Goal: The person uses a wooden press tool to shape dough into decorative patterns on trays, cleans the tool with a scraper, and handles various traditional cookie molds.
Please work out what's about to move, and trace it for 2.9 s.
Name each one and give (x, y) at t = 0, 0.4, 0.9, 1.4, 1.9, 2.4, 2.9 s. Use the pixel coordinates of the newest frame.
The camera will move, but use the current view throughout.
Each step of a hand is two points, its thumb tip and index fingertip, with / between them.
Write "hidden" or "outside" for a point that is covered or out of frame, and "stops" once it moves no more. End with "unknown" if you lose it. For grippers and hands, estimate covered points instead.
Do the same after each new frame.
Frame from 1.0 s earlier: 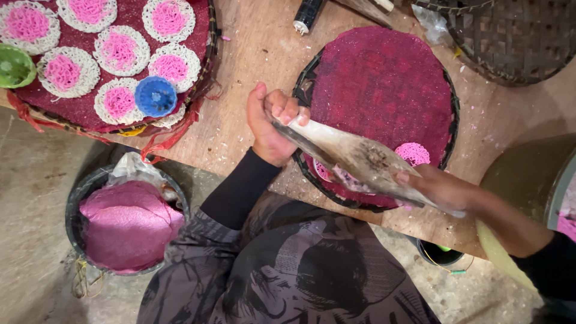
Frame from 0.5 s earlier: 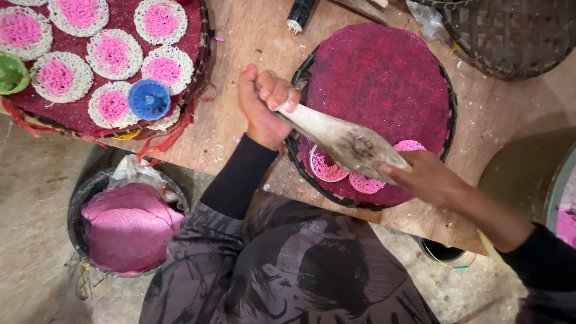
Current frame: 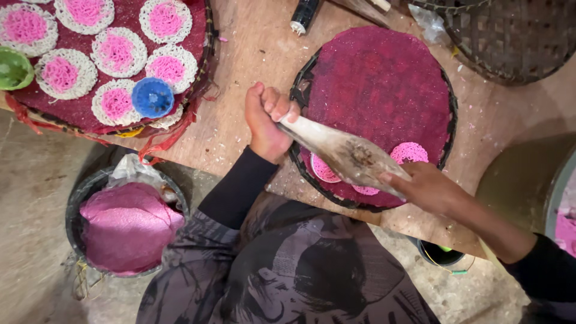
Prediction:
wooden dough press: (353, 157) (368, 139) (316, 123) (289, 107) (294, 114) (323, 111) (450, 147)
thin white ring mold: (328, 165) (328, 165) (334, 168) (347, 99) (347, 99) hidden hidden
left hand: (257, 79)/(264, 104) (337, 142)/(360, 110) (332, 145)/(329, 116) (312, 132)/(305, 110) (319, 133)/(314, 109) (353, 140)/(349, 118) (425, 156)/(438, 131)
right hand: (384, 175)/(399, 183) (409, 174)/(409, 178) (331, 186)/(340, 146) (337, 137)/(367, 83) (458, 105)/(436, 71) outside/(551, 87) outside

